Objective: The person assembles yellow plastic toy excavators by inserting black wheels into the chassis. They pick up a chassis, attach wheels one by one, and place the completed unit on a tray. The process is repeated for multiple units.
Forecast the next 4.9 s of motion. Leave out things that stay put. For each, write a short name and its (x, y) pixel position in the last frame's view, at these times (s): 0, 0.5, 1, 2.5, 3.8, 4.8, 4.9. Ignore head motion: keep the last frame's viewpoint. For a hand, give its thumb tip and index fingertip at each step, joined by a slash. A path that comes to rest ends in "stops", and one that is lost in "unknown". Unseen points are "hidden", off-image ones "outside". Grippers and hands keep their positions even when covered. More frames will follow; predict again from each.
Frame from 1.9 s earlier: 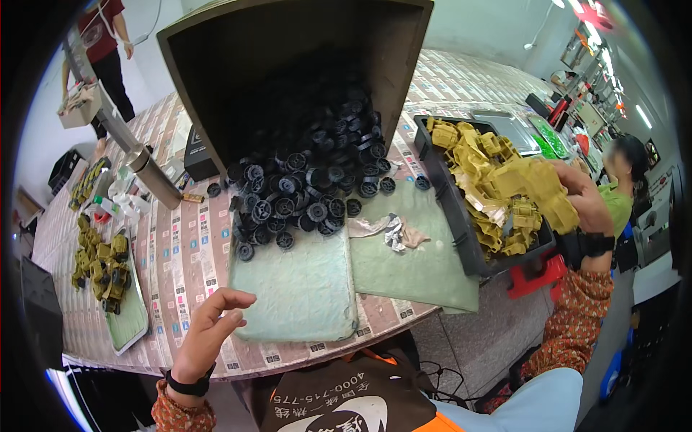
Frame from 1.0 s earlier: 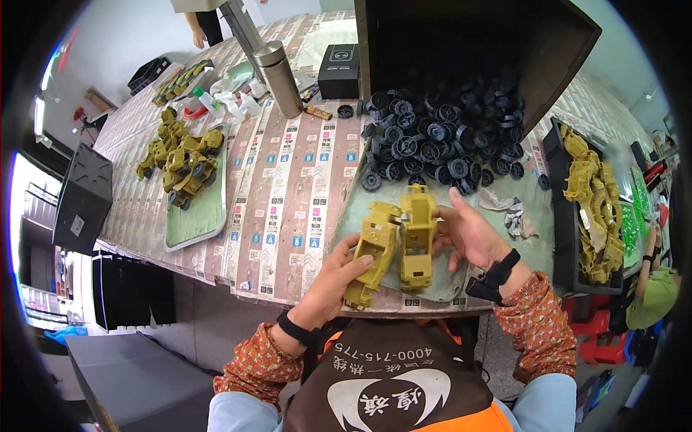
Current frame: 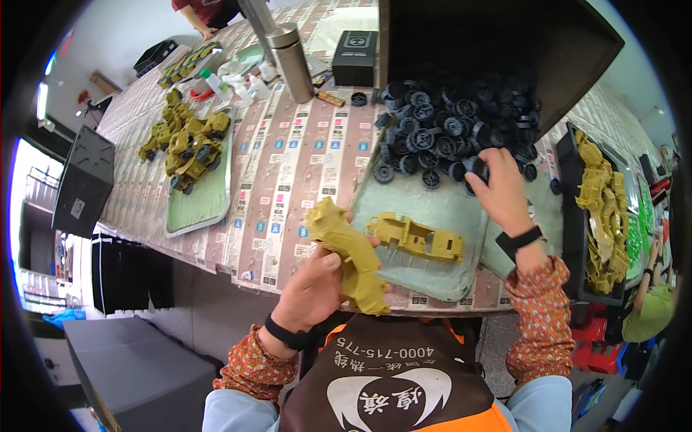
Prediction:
yellow toy chassis: (350, 255) (365, 284) (367, 298) (372, 324) (351, 270) stops
black toy wheel: (477, 171) (403, 252) (403, 264) (408, 295) (354, 220) (351, 214) (351, 215)
black toy wheel: (430, 178) (430, 178) (430, 178) (430, 178) (438, 189) (390, 291) (388, 293)
left hand: (335, 258)/(348, 217) (374, 275)/(374, 250) (377, 281)/(363, 247) (373, 304)/(388, 281) (328, 240)/(360, 242) (338, 239)/(345, 232) (339, 241)/(343, 231)
right hand: (473, 178)/(483, 157) (405, 276)/(406, 233) (406, 284)/(406, 244) (404, 313)/(417, 272) (441, 199)/(439, 183) (394, 310)/(385, 272) (392, 314)/(385, 275)

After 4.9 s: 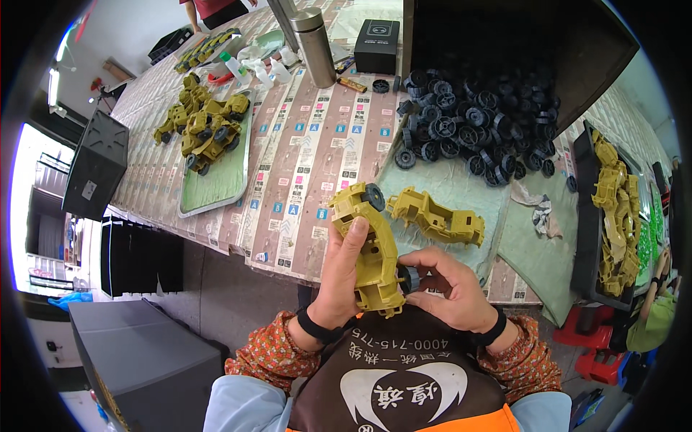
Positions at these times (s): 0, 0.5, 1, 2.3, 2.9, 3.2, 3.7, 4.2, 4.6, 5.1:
yellow toy chassis: (372, 251) (377, 258) (380, 261) (386, 258) (403, 228) (368, 229) (363, 232) (369, 236) stops
black toy wheel: (374, 197) (388, 205) (394, 210) hidden (438, 269) hidden hidden hidden hidden hidden
black toy wheel: (408, 278) (409, 290) (406, 296) hidden (363, 237) hidden hidden hidden hidden hidden
black toy wheel: hidden hidden hidden (466, 177) (470, 228) (420, 266) (413, 264) (415, 260) (411, 262) (409, 274)
left hand: (361, 222)/(365, 214) (370, 229)/(367, 211) (370, 231)/(383, 225) (385, 259)/(388, 222) (335, 231)/(372, 205) (382, 231)/(380, 213) (377, 235)/(371, 216) (386, 240)/(375, 220) (383, 240)/(369, 221) (382, 245)/(369, 225)
right hand: (410, 301)/(405, 260) (417, 308)/(407, 273) (411, 313)/(409, 283) (464, 187)/(472, 175) (452, 238)/(469, 230) (411, 274)/(423, 258) (411, 273)/(408, 248) (418, 272)/(408, 247) (419, 290)/(410, 250) (407, 328)/(414, 252)

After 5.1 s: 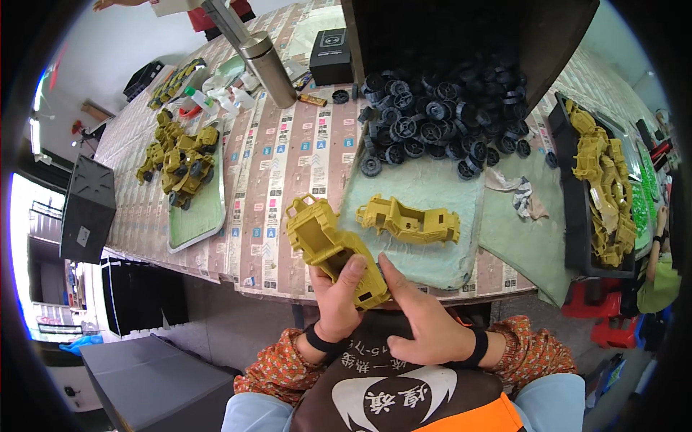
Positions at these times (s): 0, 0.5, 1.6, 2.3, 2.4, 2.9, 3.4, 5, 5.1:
yellow toy chassis: (337, 253) (354, 249) (368, 291) (371, 299) (371, 300) (377, 300) (380, 300) (367, 323) (367, 322)
black toy wheel: (386, 281) (385, 294) (381, 341) (378, 349) (378, 353) (391, 350) (399, 348) (367, 375) (367, 376)
black toy wheel: hidden (466, 167) (387, 257) (400, 262) (403, 257) (402, 259) (406, 258) (399, 306) (400, 307)
left hand: (352, 258)/(340, 239) (337, 239)/(360, 225) (368, 279)/(387, 266) (365, 276)/(391, 282) (365, 277)/(393, 285) (373, 276)/(394, 282) (384, 278)/(395, 274) (370, 331)/(394, 306) (371, 331)/(394, 307)
right hand: (391, 334)/(387, 259) (472, 176)/(472, 159) (403, 265)/(400, 244) (410, 268)/(401, 245) (413, 267)/(405, 241) (409, 274)/(408, 243) (407, 277)/(407, 258) (398, 322)/(390, 271) (398, 323)/(390, 273)

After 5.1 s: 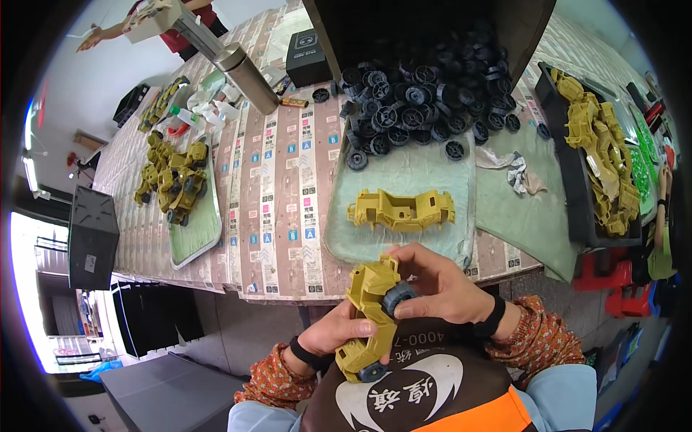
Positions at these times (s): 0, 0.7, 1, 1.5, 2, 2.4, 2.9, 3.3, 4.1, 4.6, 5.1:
yellow toy chassis: (368, 318) (360, 310) (362, 304) (391, 312) (360, 275) (341, 291) (353, 294) (302, 270) (195, 218) (192, 229) (192, 229)
yellow toy chassis: (401, 210) (401, 210) (401, 210) (401, 210) (401, 210) (401, 210) (401, 210) (401, 210) (401, 210) (393, 212) (381, 281)
black toy wheel: (372, 372) (368, 367) (375, 371) (387, 377) (367, 363) (349, 349) (360, 346) (316, 315) hidden hidden hidden
black toy wheel: (399, 299) (390, 290) (392, 299) (425, 300) (381, 280) (351, 283) (365, 276) (309, 233) hidden hidden hidden
left hand: (371, 326)/(395, 299) (364, 322)/(380, 281) (366, 326)/(386, 289) (403, 337)/(410, 264) (371, 306)/(346, 227) (341, 283)/(330, 233) (361, 285)/(344, 237) (307, 258)/(276, 217) (196, 222)/(183, 210) (309, 223)/(310, 197) (406, 289)/(402, 231)
right hand: (398, 316)/(386, 265) (386, 296)/(373, 251) (389, 307)/(386, 265) (418, 312)/(420, 266) (373, 294)/(374, 230) (366, 295)/(352, 239) (375, 278)/(363, 243) (400, 257)/(389, 225) (541, 217)/(535, 205) (444, 225)/(425, 191) (428, 261)/(392, 242)

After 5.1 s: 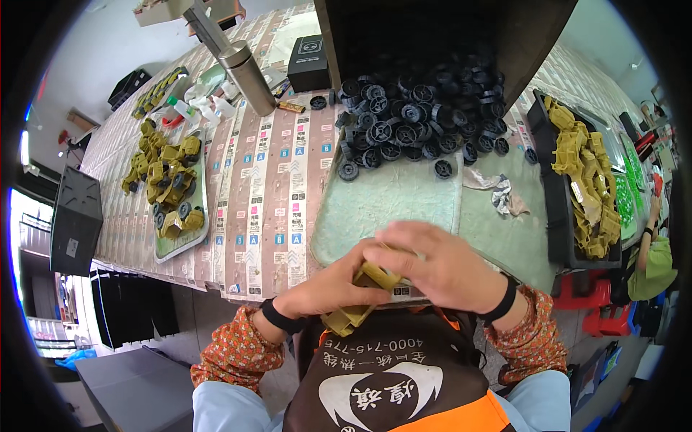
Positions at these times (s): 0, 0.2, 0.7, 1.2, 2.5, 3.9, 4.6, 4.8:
yellow toy chassis: (365, 289) (347, 273) (342, 281) (340, 274) (351, 300) (324, 265) (310, 246) (309, 248)
black toy wheel: (443, 168) (443, 168) (441, 176) (415, 202) (381, 256) (322, 206) hidden hidden
black toy wheel: hidden hidden hidden hidden hidden hidden (371, 146) (371, 167)
left hand: (389, 298)/(388, 242) (353, 260)/(362, 240) (326, 254)/(350, 245) (332, 254)/(348, 233) (347, 267)/(351, 244) (310, 244)/(327, 224) (287, 237)/(311, 218) (287, 238)/(315, 225)
right hand: (412, 273)/(380, 252) (455, 189)/(451, 170) (444, 181)/(446, 168) (415, 213)/(416, 191) (387, 273)/(381, 240) (398, 252)/(396, 217) (378, 163)/(372, 154) (388, 185)/(380, 177)

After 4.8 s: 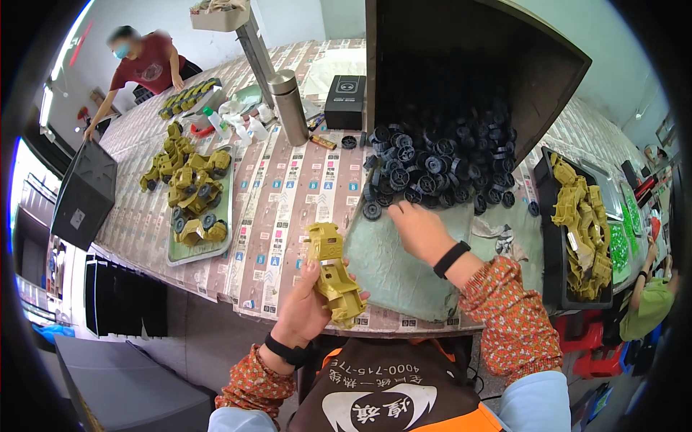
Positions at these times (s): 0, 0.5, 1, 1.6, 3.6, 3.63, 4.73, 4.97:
yellow toy chassis: (333, 274) (342, 275) (348, 279) (349, 278) (338, 282) (337, 282) (335, 286) (342, 287)
black toy wheel: (394, 208) (391, 272) (396, 276) (399, 276) (373, 295) (372, 294) hidden hidden
black toy wheel: (372, 211) (372, 211) (372, 211) (372, 211) (372, 211) (372, 211) (371, 209) (381, 223)
left hand: (313, 263)/(338, 254) (324, 266)/(347, 253) (337, 275)/(352, 259) (327, 272)/(352, 252) (352, 276)/(336, 261) (351, 276)/(335, 261) (328, 282)/(331, 260) (337, 300)/(336, 276)
right hand: (405, 226)/(399, 218) (387, 279)/(392, 267) (393, 283)/(391, 266) (395, 286)/(391, 266) (381, 310)/(372, 285) (382, 312)/(372, 285) (376, 216)/(376, 204) (380, 227)/(381, 212)

